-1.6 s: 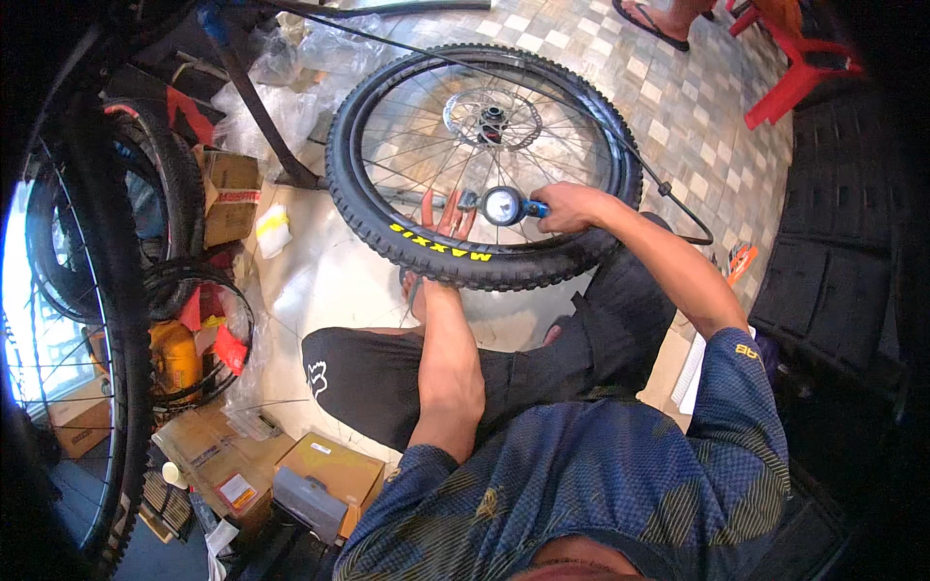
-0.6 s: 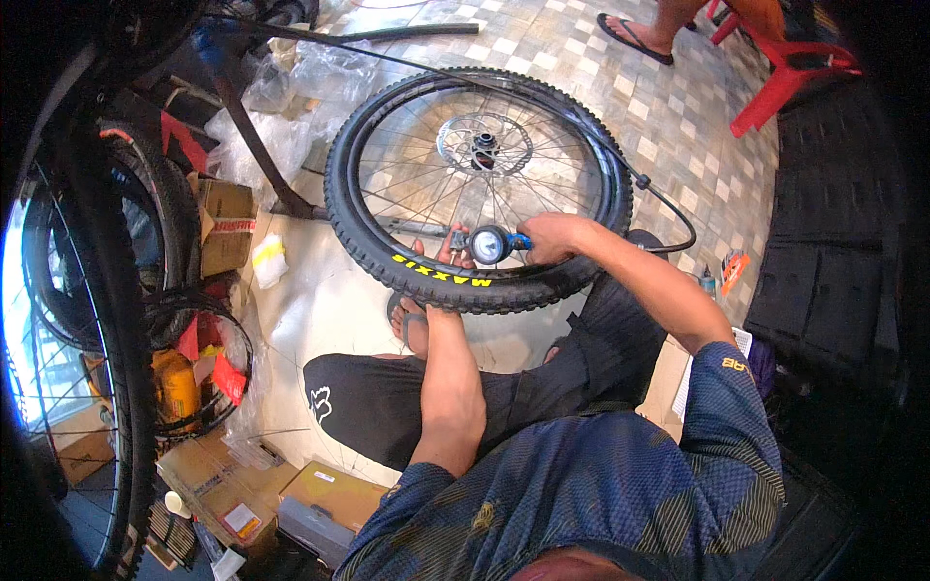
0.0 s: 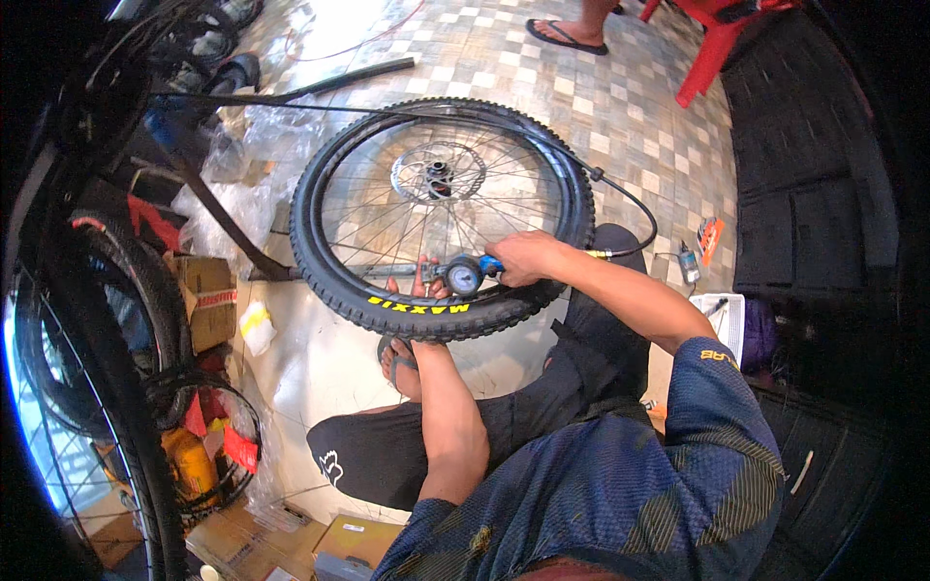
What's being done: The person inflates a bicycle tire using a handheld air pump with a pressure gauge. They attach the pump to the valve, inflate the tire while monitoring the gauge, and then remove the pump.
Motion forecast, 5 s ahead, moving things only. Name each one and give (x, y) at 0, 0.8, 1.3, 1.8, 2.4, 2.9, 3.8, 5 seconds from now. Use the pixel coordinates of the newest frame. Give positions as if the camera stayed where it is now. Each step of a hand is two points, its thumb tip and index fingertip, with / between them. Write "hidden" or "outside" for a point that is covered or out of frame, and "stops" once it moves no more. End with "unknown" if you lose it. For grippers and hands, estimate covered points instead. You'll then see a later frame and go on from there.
left hand: (386, 280)/(421, 253) (386, 280)/(422, 256) (395, 275)/(427, 254) (400, 273)/(431, 258) (402, 280)/(429, 261) (404, 277)/(432, 260) (421, 265)/(436, 261) (419, 265)/(435, 262)
right hand: (513, 275)/(503, 262) (511, 267)/(500, 251) (516, 265)/(511, 255) (521, 269)/(517, 261) (519, 264)/(516, 256) (522, 262)/(512, 249) (521, 264)/(521, 256) (516, 264)/(519, 256)

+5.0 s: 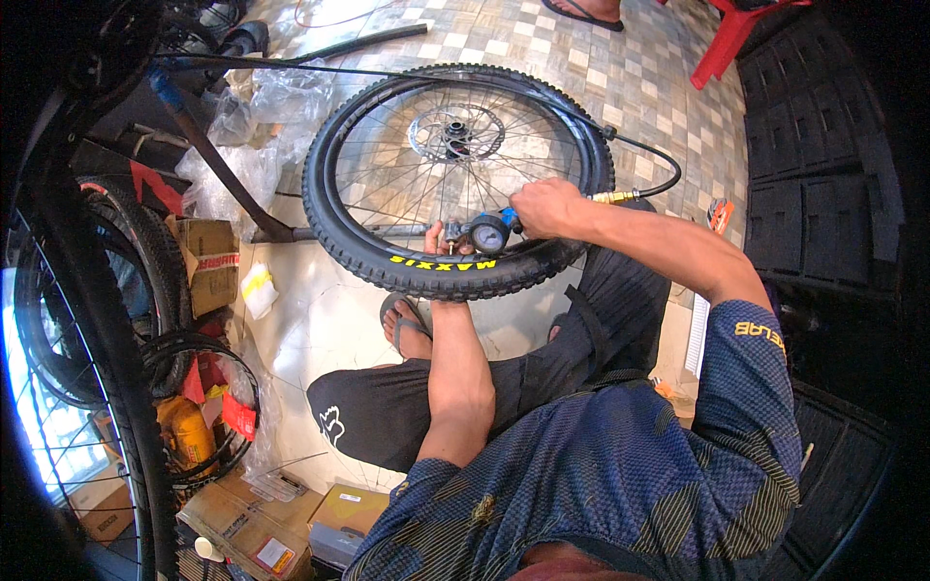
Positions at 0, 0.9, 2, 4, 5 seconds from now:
bicycle wheel with black Maxxis tire: (458, 177) (469, 185) (483, 215) (482, 210) (480, 208)
blue air inflator with pressure gauge and hose: (509, 224) (524, 198) (552, 238) (533, 248) (530, 245)
left hand: (433, 224)/(450, 221) (429, 227)/(450, 217) (487, 326)/(509, 320) (523, 303)/(504, 235) (482, 343)/(476, 247)
right hand: (533, 225)/(536, 218) (542, 206)/(537, 190) (584, 242)/(572, 235) (569, 249)/(556, 236) (573, 246)/(561, 235)

